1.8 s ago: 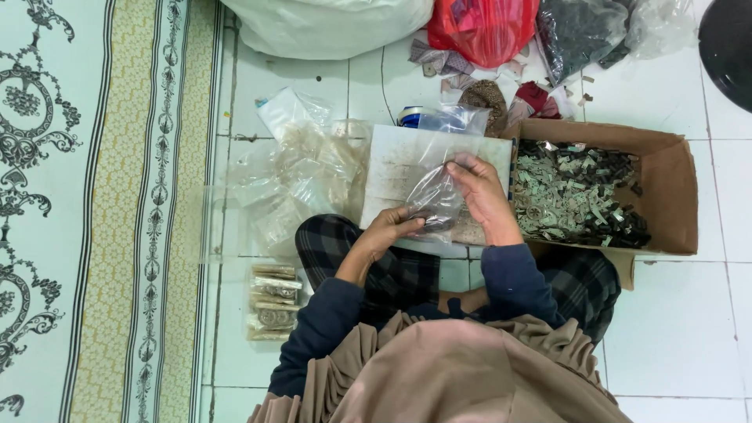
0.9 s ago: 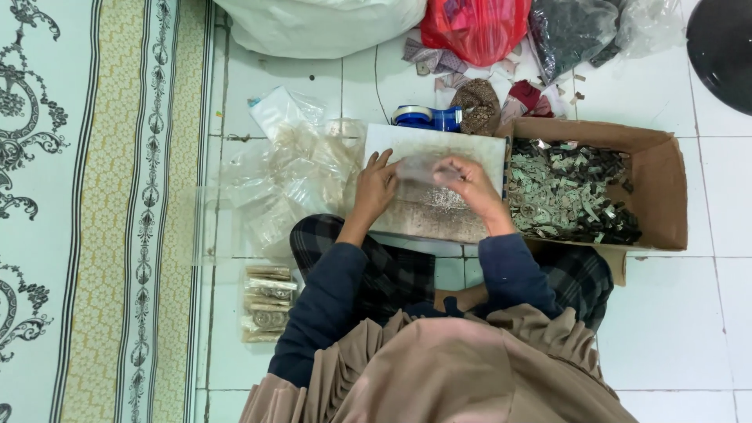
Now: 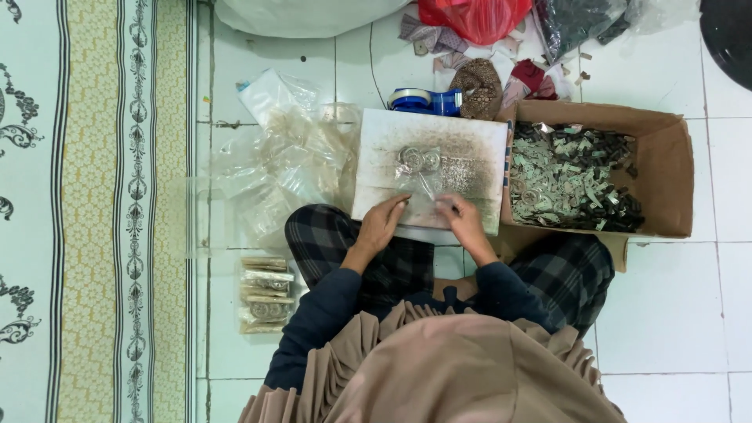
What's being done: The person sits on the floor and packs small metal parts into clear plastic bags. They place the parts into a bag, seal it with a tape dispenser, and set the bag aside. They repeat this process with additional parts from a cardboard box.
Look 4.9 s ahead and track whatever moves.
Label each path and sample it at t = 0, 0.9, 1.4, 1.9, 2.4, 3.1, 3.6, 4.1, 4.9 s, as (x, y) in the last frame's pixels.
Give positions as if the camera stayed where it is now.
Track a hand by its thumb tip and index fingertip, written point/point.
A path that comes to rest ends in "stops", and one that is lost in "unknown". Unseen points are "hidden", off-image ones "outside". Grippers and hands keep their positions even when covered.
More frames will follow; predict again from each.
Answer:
clear plastic bag of metal rings: (419, 179) (418, 179) (418, 177) (419, 172) (422, 170) (420, 168) (417, 166) (421, 164) (415, 159)
left hand: (401, 203)/(410, 196) (407, 215)/(412, 202) (413, 205)/(410, 195) (394, 179)/(400, 179) (409, 192)/(404, 183) (398, 177)/(403, 173) (405, 181)/(399, 178) (403, 172)/(402, 168) (397, 170)/(402, 170)
right hand: (436, 202)/(434, 196) (431, 197)/(429, 190) (422, 199)/(422, 191) (429, 185)/(436, 177) (424, 190)/(432, 178) (434, 180)/(436, 176) (433, 177)/(435, 174) (435, 166)/(445, 164) (446, 94)/(444, 91)

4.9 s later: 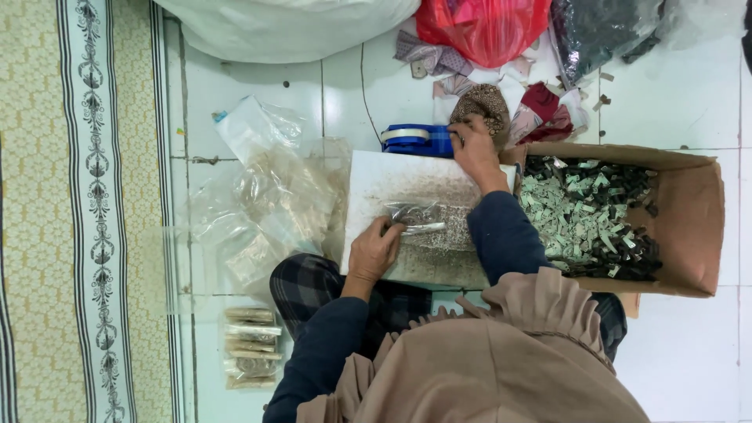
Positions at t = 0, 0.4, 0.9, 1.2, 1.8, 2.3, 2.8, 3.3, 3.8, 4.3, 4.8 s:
clear plastic bag of metal rings: (417, 217) (416, 218) (416, 218) (418, 218) (418, 218) (416, 218) (415, 221) (413, 222) (410, 232) (351, 298) (272, 366)
strip of clear tape: hidden hidden hidden (471, 126) (471, 127) (505, 144) (428, 223) (420, 222) hidden hidden hidden
left hand: (396, 230)/(402, 230) (396, 230)/(401, 229) (396, 230)/(400, 229) (396, 230)/(401, 229) (398, 230)/(401, 229) (397, 230)/(402, 229) (398, 233)/(402, 231) (397, 236)/(401, 233) (384, 246)/(387, 240) (342, 297)/(331, 278) (271, 364)/(264, 352)
right hand: (453, 134)/(450, 129) (453, 134)/(455, 133) (454, 133)/(450, 130) (478, 127)/(485, 107) (475, 139)/(479, 112) (497, 147)/(512, 130) (427, 232)/(440, 210) (423, 227)/(448, 203) (421, 234)/(432, 232) (366, 301)/(372, 306) (295, 366)/(274, 360)

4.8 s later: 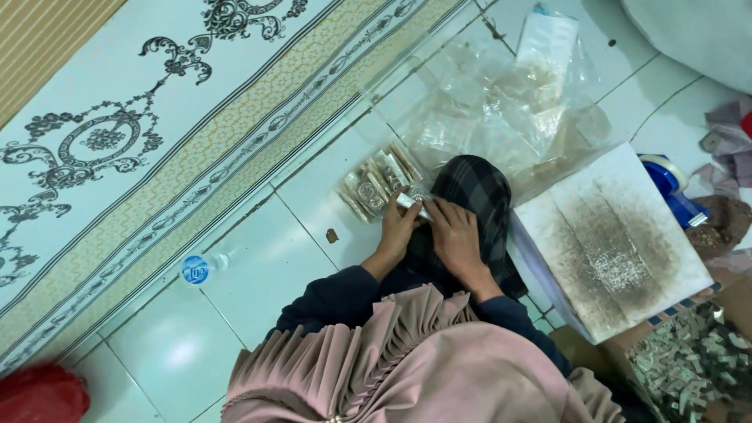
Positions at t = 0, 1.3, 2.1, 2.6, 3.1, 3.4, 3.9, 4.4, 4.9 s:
brown patterned cloth: (719, 226) (719, 226) (720, 226) (691, 219) outside (598, 263) (605, 272) (582, 255) (665, 279)
left hand: (421, 200)/(407, 188) (486, 197)/(495, 191) (602, 264)/(606, 271) (599, 257)/(600, 264) (601, 253)/(602, 259) (633, 253)/(631, 264) (714, 274)/(653, 246) (640, 265)/(660, 241) (635, 319)/(664, 308)
right hand: (429, 219)/(426, 200) (517, 210)/(513, 198) (722, 248)/(722, 237) (683, 237)/(686, 225) outside (671, 304)/(664, 276) (637, 289)/(604, 264) (632, 295)/(598, 261) (712, 295)/(715, 300)

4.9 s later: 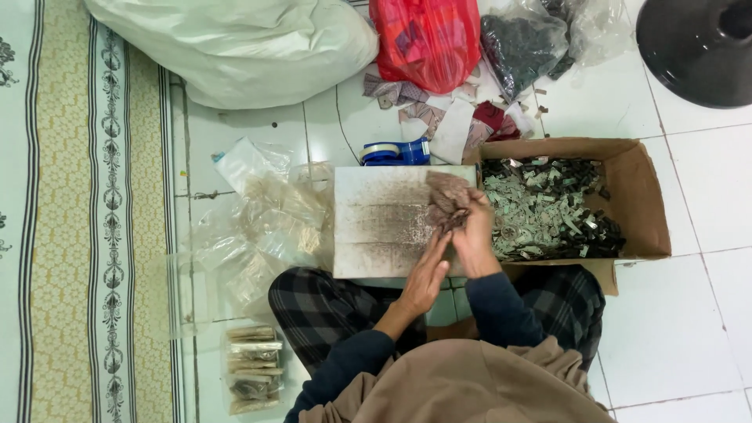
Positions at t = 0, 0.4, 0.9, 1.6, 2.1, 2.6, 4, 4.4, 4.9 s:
brown patterned cloth: (449, 200) (472, 128) (456, 118) stops
round metal ring: hidden hidden hidden hidden (513, 217) (516, 215) (410, 182) stops
left hand: (445, 262)/(450, 234) (425, 255)/(432, 240) (416, 243)/(429, 237) (435, 240)/(438, 231) (499, 220)/(505, 207) (498, 222)/(504, 213) (409, 185)/(407, 174) (513, 221)/(517, 208) (498, 227)/(500, 218)
right hand: (460, 193)/(465, 193) (491, 104)/(486, 102) (464, 116)/(463, 111) (545, 195)/(548, 195) (510, 221)/(510, 210) (514, 220)/(514, 214) (442, 194)/(432, 184) (527, 214)/(523, 204) (513, 224)/(514, 212)

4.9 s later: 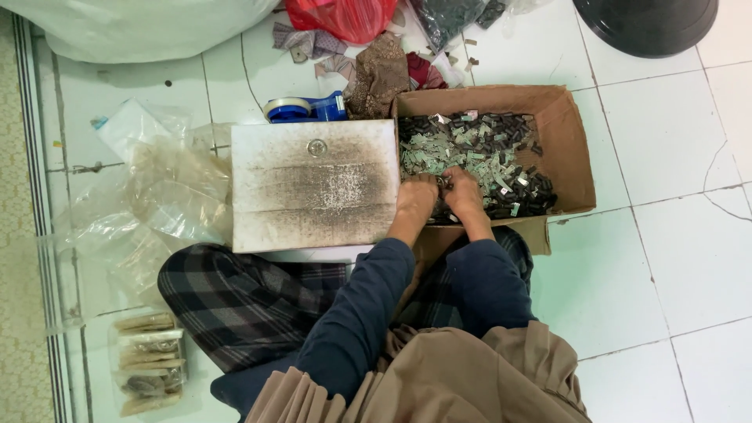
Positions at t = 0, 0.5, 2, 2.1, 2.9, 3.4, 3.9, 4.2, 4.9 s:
round metal ring: (443, 181) (405, 143) (340, 143) stops
round metal ring: hidden hidden hidden hidden (439, 178) (387, 173) (320, 164) stops
left hand: (426, 193)/(429, 183) (377, 170)/(386, 156) (421, 188)/(416, 187) (422, 181)/(420, 176) (429, 183)/(436, 173) (376, 179)/(383, 164) (318, 187)/(315, 172) (372, 172)/(376, 161) (422, 188)/(421, 191)
right hand: (441, 189)/(443, 177) (412, 146)/(414, 137) (430, 179)/(430, 167) (430, 176)/(431, 166) (443, 181)/(446, 175) (390, 176)/(395, 166) (322, 169)/(324, 161) (416, 146)/(415, 140) (440, 184)/(431, 169)

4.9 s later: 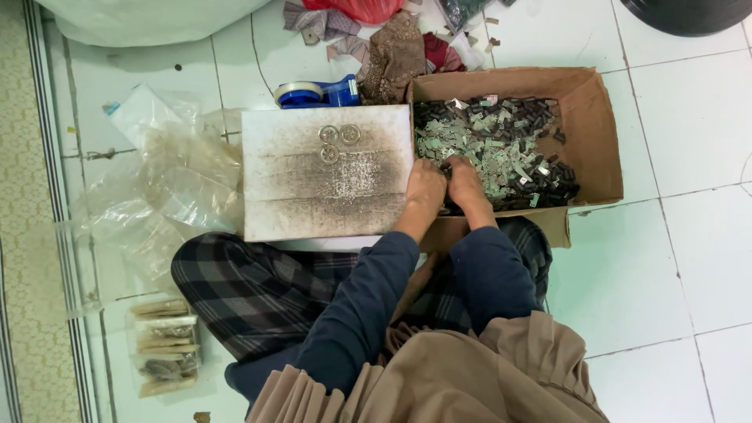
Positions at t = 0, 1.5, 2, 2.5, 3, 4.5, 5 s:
round metal ring: (445, 170) (355, 156) stops
round metal ring: hidden hidden hidden (446, 170) (360, 178) (334, 176) (334, 176)
round metal ring: hidden hidden hidden hidden hidden (465, 167) (443, 150)
left hand: (435, 183)/(434, 186) (392, 175)/(398, 164) (431, 181)/(431, 179) (436, 173)/(445, 162) (329, 199)/(335, 182) (446, 193)/(448, 186) (404, 185)/(421, 175)
right hand: (454, 178)/(445, 163) (429, 139)/(432, 133) (430, 182)/(435, 172) (445, 169)/(445, 165) (357, 182)/(362, 170) (467, 170)/(467, 158) (449, 153)/(451, 147)

